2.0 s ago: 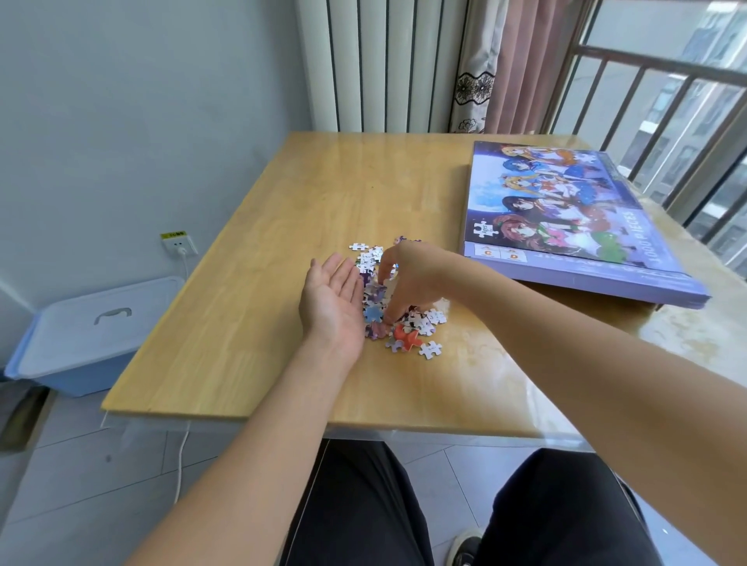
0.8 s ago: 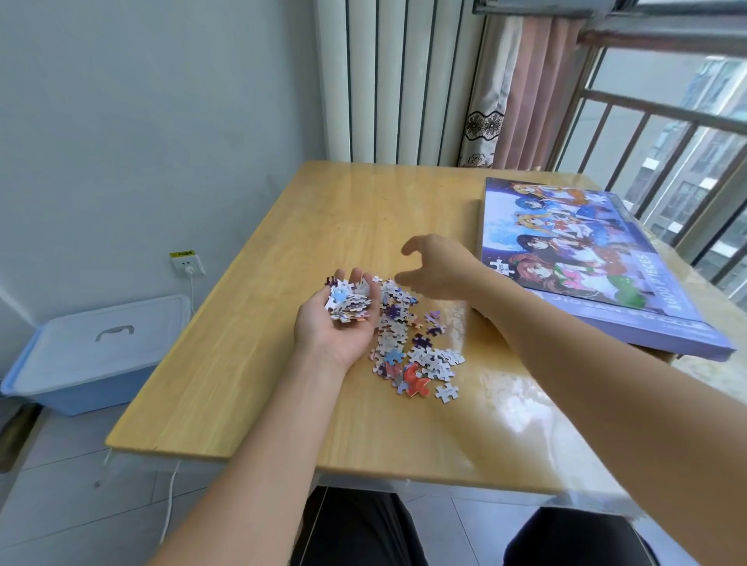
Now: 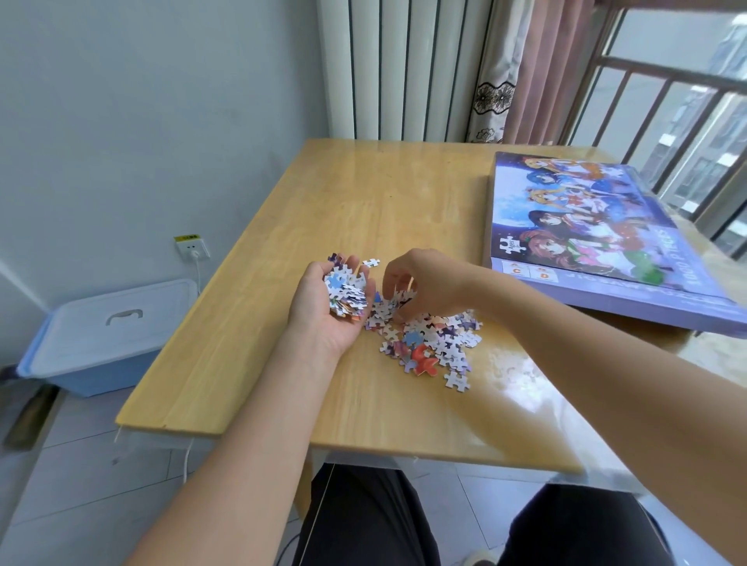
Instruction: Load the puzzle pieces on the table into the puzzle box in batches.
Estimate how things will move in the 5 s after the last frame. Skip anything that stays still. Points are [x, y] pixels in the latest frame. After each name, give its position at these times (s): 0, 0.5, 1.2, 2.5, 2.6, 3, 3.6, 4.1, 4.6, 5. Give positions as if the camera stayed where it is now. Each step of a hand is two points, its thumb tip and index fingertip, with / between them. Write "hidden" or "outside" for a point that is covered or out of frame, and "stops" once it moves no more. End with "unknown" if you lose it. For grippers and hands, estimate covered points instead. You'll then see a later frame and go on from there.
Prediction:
purple puzzle box: [589, 231] [589, 231] [589, 231] [660, 214] [661, 213] [652, 219] [625, 217] [621, 235] [598, 241] [598, 241]
handful of puzzle pieces: [345, 291] [370, 287] [420, 268] [609, 208] [603, 210] [604, 228] [574, 256] hidden hidden hidden
pile of loose puzzle pieces: [427, 338] [427, 338] [427, 338] [427, 338] [427, 338] [427, 338] [427, 338] [427, 338] [402, 325] [392, 323]
left hand: [342, 263]/[350, 256] [358, 259]/[366, 258] [423, 257]/[439, 239] [583, 184]/[593, 165] [577, 189]/[586, 167] [561, 197]/[579, 167] [531, 232]/[540, 209] [427, 268]/[442, 267] [351, 269]/[355, 261] [364, 259]/[353, 241]
right hand: [391, 319]/[386, 298] [420, 270]/[418, 258] [424, 264]/[414, 240] [659, 161]/[647, 181] [653, 165]/[658, 181] [654, 170]/[644, 189] [624, 212]/[617, 225] [508, 287]/[493, 245] [388, 346]/[437, 284] [380, 284]/[432, 255]

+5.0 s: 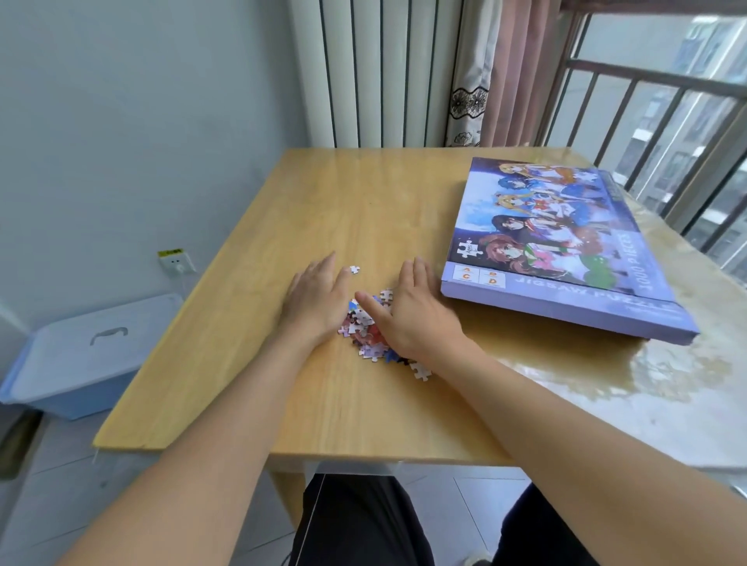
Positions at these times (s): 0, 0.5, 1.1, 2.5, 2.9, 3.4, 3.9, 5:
purple puzzle box: [551, 238] [551, 238] [551, 238] [551, 238] [551, 238] [551, 238] [551, 238] [587, 230]
handful of puzzle pieces: hidden hidden [386, 325] [388, 283] [348, 302] [341, 310] [343, 319] [464, 321]
pile of loose puzzle pieces: [371, 329] [387, 335] [402, 355] [406, 350] [406, 350] [395, 354] [405, 350] [405, 350]
left hand: [342, 267]/[332, 249] [358, 275]/[380, 270] [360, 272]/[382, 269] [330, 263]/[353, 261] [323, 289]/[348, 265] [336, 291]/[342, 281] [334, 296]/[346, 287] [445, 301]/[477, 283]
right hand: [358, 291]/[410, 260] [372, 332]/[385, 283] [371, 368]/[368, 309] [390, 293]/[381, 278] [355, 276]/[346, 254] [395, 383]/[404, 332] [405, 345]/[407, 331] [564, 256]/[555, 266]

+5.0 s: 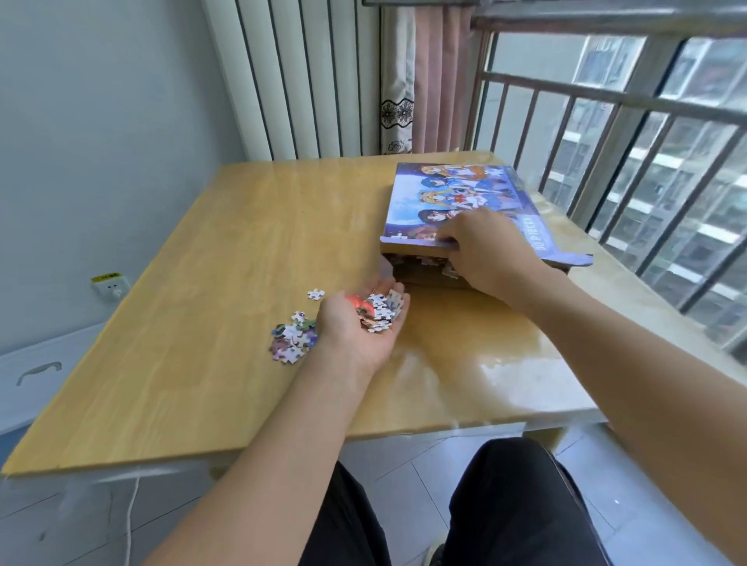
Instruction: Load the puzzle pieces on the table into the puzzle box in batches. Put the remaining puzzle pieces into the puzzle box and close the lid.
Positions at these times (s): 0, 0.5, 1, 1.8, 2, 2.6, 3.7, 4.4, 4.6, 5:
purple puzzle box: [467, 219] [497, 191] [497, 183] [498, 147] [499, 105] [486, 141] [468, 210] [459, 203] [461, 202] [449, 213]
handful of puzzle pieces: [378, 310] [457, 207] [465, 207] hidden hidden hidden hidden hidden hidden hidden
left hand: [360, 294]/[387, 275] [426, 185]/[433, 178] [413, 184]/[428, 162] [391, 196]/[389, 192] [390, 147]/[363, 153] [399, 146]/[397, 167] [310, 288]/[297, 271] [417, 262]/[391, 246] [376, 243]/[383, 245] [341, 241]/[349, 248]
right hand: [459, 245]/[452, 254] [480, 162]/[462, 177] [474, 152]/[468, 169] [487, 132]/[468, 137] [511, 45]/[485, 61] [487, 106]/[478, 119] [360, 304]/[370, 294] [441, 258]/[421, 228] [432, 270]/[418, 249] [355, 311]/[348, 300]

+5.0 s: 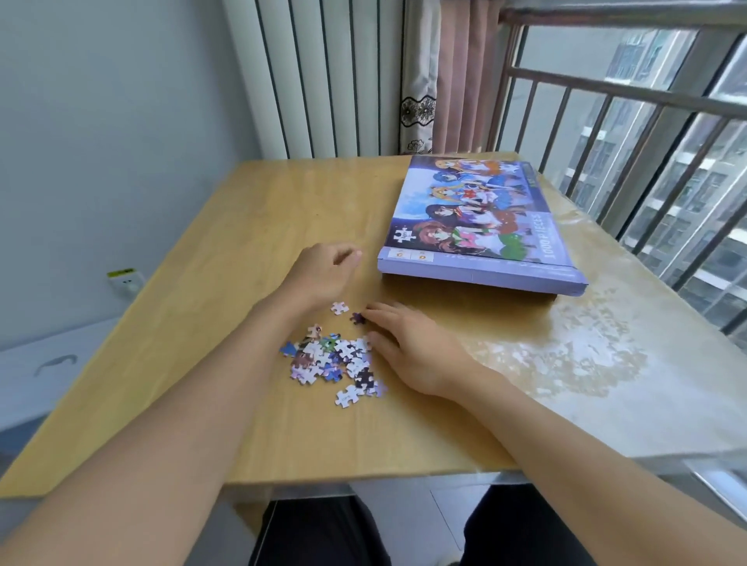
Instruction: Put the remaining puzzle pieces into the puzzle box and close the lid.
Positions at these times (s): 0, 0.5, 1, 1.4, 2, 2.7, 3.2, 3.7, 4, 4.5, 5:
handful of puzzle pieces: hidden hidden hidden [350, 337] [295, 308] [285, 319] [288, 322] [286, 321] [286, 324] [291, 323] [284, 322]
pile of loose puzzle pieces: [334, 362] [331, 362] [329, 360] [344, 366] [344, 366] [346, 366] stops
left hand: [356, 252]/[365, 258] [298, 292]/[327, 297] [248, 281]/[292, 277] [261, 280]/[306, 281] [260, 281]/[298, 276] [262, 298]/[288, 287] [269, 291]/[296, 284] [268, 294]/[290, 285] [270, 292]/[291, 286] [273, 291]/[301, 284] [265, 299]/[290, 286]
right hand: [370, 330]/[362, 316] [336, 390]/[332, 308] [318, 395]/[310, 343] [332, 348]/[333, 338] [295, 298]/[298, 292] [365, 380]/[353, 345] [371, 324]/[359, 321] [352, 415]/[330, 331] [352, 378]/[341, 354] [334, 294]/[328, 292] [377, 429]/[355, 331]

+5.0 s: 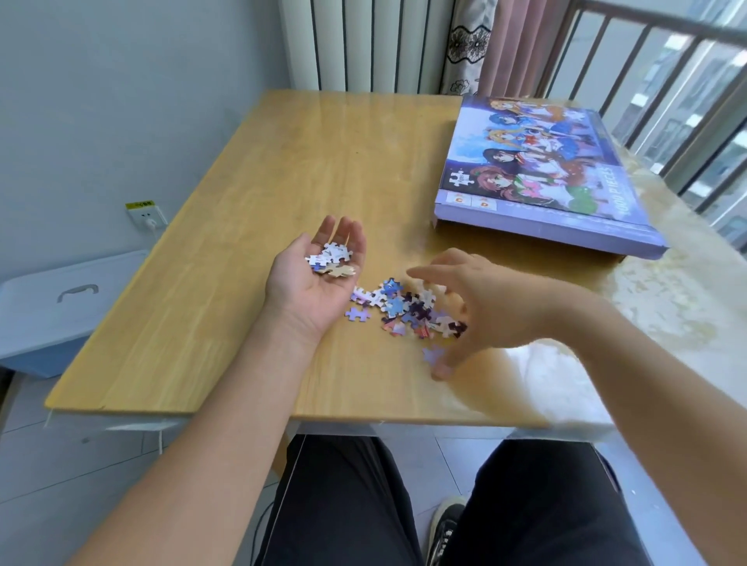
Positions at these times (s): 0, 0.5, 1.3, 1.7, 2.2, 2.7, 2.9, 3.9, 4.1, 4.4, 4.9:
left hand: [313, 234]/[341, 222] [308, 231]/[346, 222] [315, 234]/[344, 219] [309, 236]/[343, 222] [312, 234]/[345, 221] [312, 235]/[343, 222] [296, 234]/[320, 214] [300, 232]/[335, 217] stops
right hand: [433, 376]/[407, 276] [416, 321]/[407, 300] [385, 276]/[379, 237] [449, 347]/[446, 324] [435, 327]/[441, 315] [332, 260]/[333, 226] [384, 322]/[377, 256] [369, 226]/[358, 218] [341, 241]/[336, 222] [427, 355]/[397, 297] [426, 338]/[420, 321]

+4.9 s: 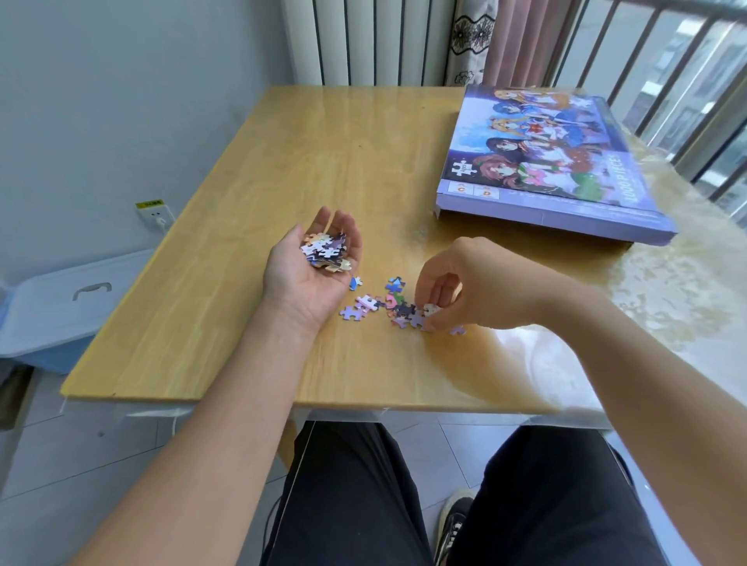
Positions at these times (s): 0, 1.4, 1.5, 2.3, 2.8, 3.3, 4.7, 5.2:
handful of puzzle pieces: [326, 251] [298, 251] [295, 249] [310, 252] [311, 253] [312, 252] [311, 253] [302, 252]
pile of loose puzzle pieces: [403, 308] [358, 303] [356, 300] [385, 306] stops
left hand: [307, 225]/[335, 210] [273, 226]/[298, 207] [269, 226]/[293, 207] [291, 225]/[315, 209] [290, 224]/[315, 209] [292, 224]/[317, 209] [285, 228]/[313, 210] [279, 232]/[301, 209]
right hand: [429, 326]/[422, 309] [349, 342]/[333, 272] [340, 328]/[327, 280] [391, 320]/[389, 291] [392, 312]/[381, 286] [390, 307]/[389, 298] [409, 314]/[414, 302] [322, 239]/[327, 217]

